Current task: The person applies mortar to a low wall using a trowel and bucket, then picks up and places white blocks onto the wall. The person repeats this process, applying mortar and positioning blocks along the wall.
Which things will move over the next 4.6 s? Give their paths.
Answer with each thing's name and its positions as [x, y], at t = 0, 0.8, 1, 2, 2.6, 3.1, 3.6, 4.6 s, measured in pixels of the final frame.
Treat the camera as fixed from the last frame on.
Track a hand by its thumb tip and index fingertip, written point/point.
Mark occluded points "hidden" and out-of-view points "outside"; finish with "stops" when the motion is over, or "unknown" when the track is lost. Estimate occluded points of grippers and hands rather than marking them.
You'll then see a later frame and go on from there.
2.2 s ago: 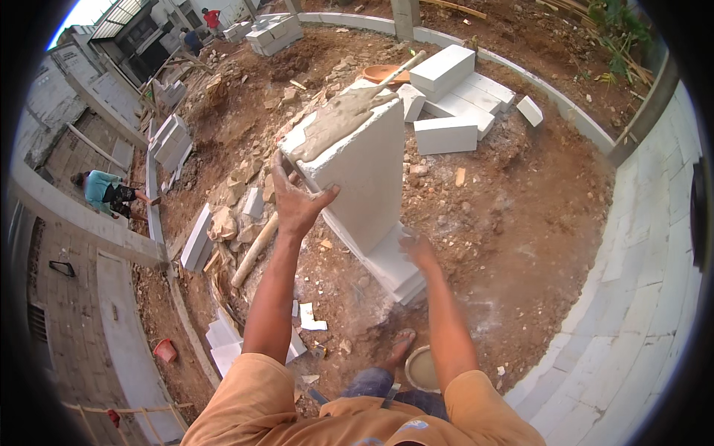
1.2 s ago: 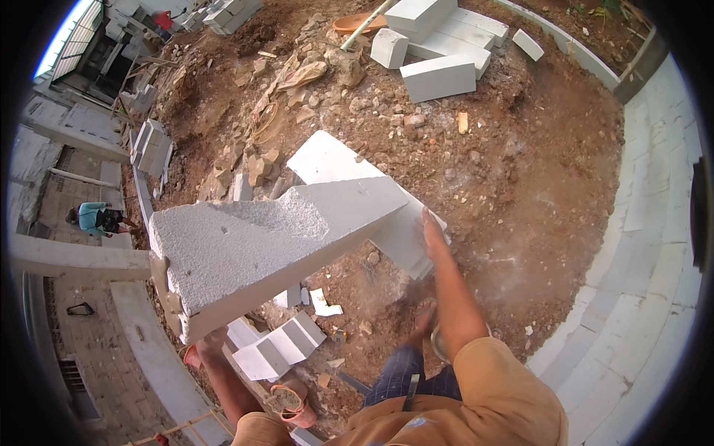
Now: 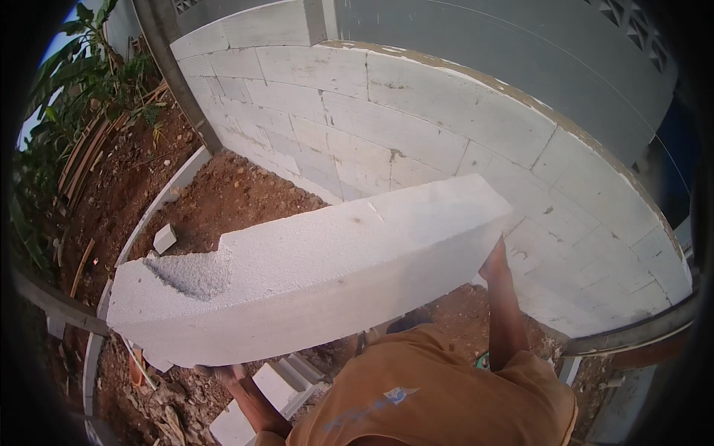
white block with a chipped notch: [312, 277] [446, 194] [452, 136] [408, 26] [411, 28] [404, 31] [405, 40] [399, 32]
left hand: [199, 372]/[197, 336] [302, 203]/[315, 176] [318, 146]/[326, 127] [316, 38]/[333, 43] [326, 44]/[334, 53] [323, 49]/[329, 58] [314, 50]/[319, 59] [313, 7]/outside
right hand: [495, 226]/[466, 223] [565, 240]/[551, 230] [590, 206]/[576, 196] [539, 50]/[531, 53] [532, 64]/[532, 58] [521, 61]/[526, 64] [518, 67]/[526, 71] [533, 83]/[532, 86]

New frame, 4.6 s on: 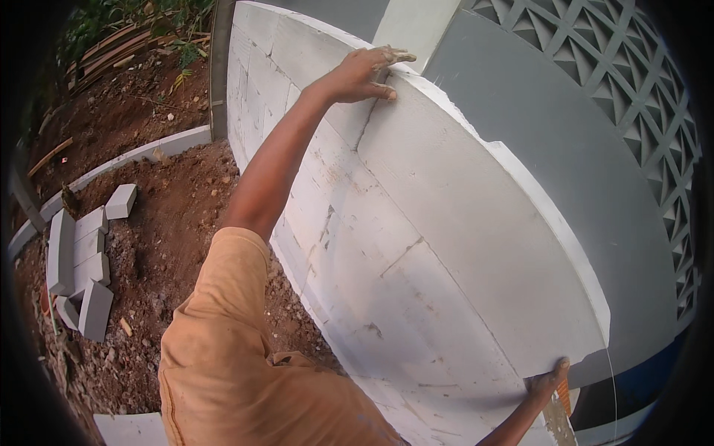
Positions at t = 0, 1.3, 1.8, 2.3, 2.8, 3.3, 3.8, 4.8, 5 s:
white block with a chipped notch: [485, 229] [462, 246] [449, 239] [464, 238] [460, 238] [470, 240] [474, 241] [473, 257] [472, 260]
left hand: [395, 93]/[407, 65] [379, 79]/[388, 60] [380, 91]/[390, 65] [385, 90]/[395, 62] [389, 99]/[402, 64] [388, 96]/[404, 70] [391, 98]/[406, 73] [578, 239]/[566, 222] [576, 233]/[565, 217]
right hand: [565, 364]/[561, 346] [598, 364]/[585, 337] unknown

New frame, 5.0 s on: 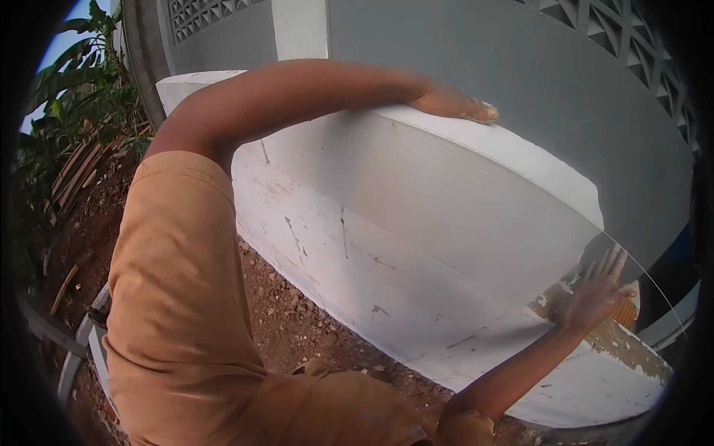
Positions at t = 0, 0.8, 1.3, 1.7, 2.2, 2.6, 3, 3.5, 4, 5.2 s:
white block with a chipped notch: [452, 201] [416, 181] [423, 204] [423, 204] hidden hidden hidden hidden hidden hidden
left hand: [490, 114]/[487, 108] [457, 106]/[450, 77] [257, 368]/[254, 355] outside outside outside outside outside unknown
right hand: [629, 277]/[611, 240] [573, 278]/[583, 250] [429, 410]/[432, 407] [434, 373]/[435, 372] [356, 388]/[358, 386] outside outside outside unknown

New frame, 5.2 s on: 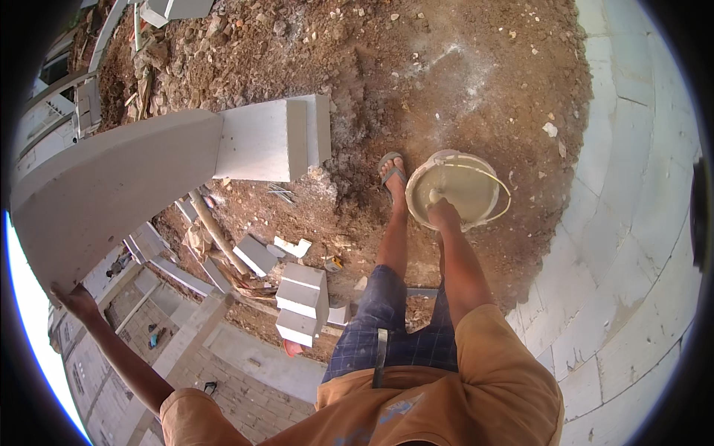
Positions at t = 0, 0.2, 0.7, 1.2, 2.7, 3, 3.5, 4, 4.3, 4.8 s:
white rectangular block: [112, 190] [122, 192] [86, 209] [71, 236] [80, 204] [93, 196] [161, 255] [191, 277] [316, 437] hidden
mortar trowel: [436, 192] [449, 202] [492, 155] hidden [443, 158] [451, 210] [462, 196] [462, 196] hidden hidden
left hand: [57, 288]/[54, 276] [67, 280]/[69, 267] [87, 252]/[78, 229] [73, 254]/[66, 235] [80, 250]/[67, 232] [89, 259]/[77, 250] [172, 348]/[163, 333] [169, 350]/[160, 321] [137, 424]/[93, 334] unknown
right hand: [433, 208]/[440, 206] [466, 233]/[472, 229] [551, 277]/[552, 247] unknown

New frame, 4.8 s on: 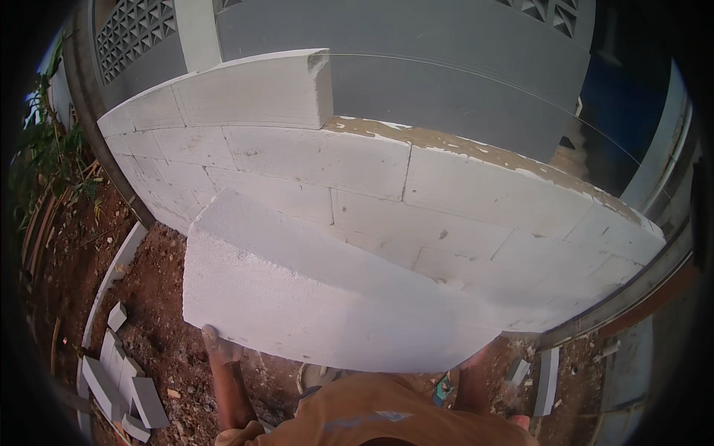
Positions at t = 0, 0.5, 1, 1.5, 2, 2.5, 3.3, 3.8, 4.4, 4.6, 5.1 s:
white rectangular block: [335, 295] [444, 217] [450, 116] [442, 104] [431, 104] [431, 114] [436, 128] [437, 106] [442, 104] [445, 103] [459, 108]
left hand: [204, 333]/[213, 294] [323, 216]/[336, 195] [339, 130]/[350, 133] [339, 124]/[348, 130] [337, 130]/[343, 142] [329, 132]/[336, 145] [304, 39]/[302, 35] [328, 39]/[318, 51] [328, 37]/[319, 52] [327, 37]/[316, 53] [296, 40]/[295, 55]
right hand: [492, 323]/[473, 308] [588, 298]/[571, 289] [599, 154]/[585, 157] [594, 142]/[582, 137] [583, 142]/[577, 137] [585, 154]/[579, 146] [586, 160]/[576, 160] [581, 152]/[570, 154] [573, 152]/[563, 149] [571, 152]/[561, 150] [556, 146]/[550, 138]

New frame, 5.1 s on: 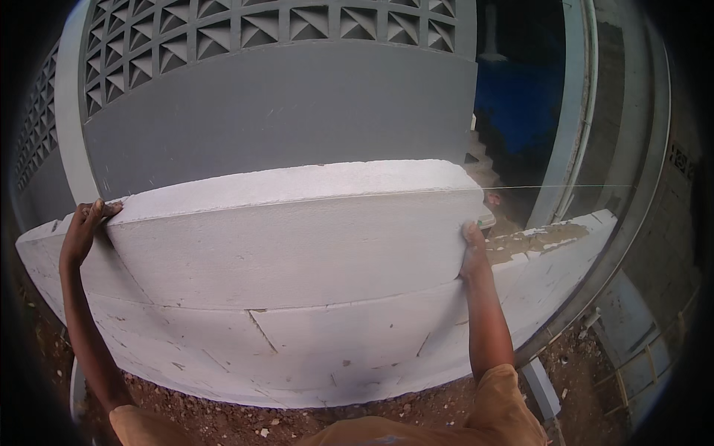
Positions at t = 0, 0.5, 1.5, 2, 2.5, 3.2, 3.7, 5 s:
white rectangular block: [296, 240] [303, 238] [310, 229] [309, 216] [304, 214] [314, 213] [311, 239] [306, 216]
left hand: [97, 198]/[109, 211] [100, 197]/[111, 207] [108, 203]/[117, 202] [118, 196]/[128, 200] [113, 191]/[127, 199] [124, 197]/[132, 203] [120, 236]/[125, 207] outside
right hand: [461, 223]/[451, 207] [494, 215]/[465, 198] [497, 193]/[487, 190] [517, 171]/[505, 161] [280, 15]/[283, 16] [186, 100]/[213, 82] [544, 208]/[507, 195] [410, 399]/[402, 405]

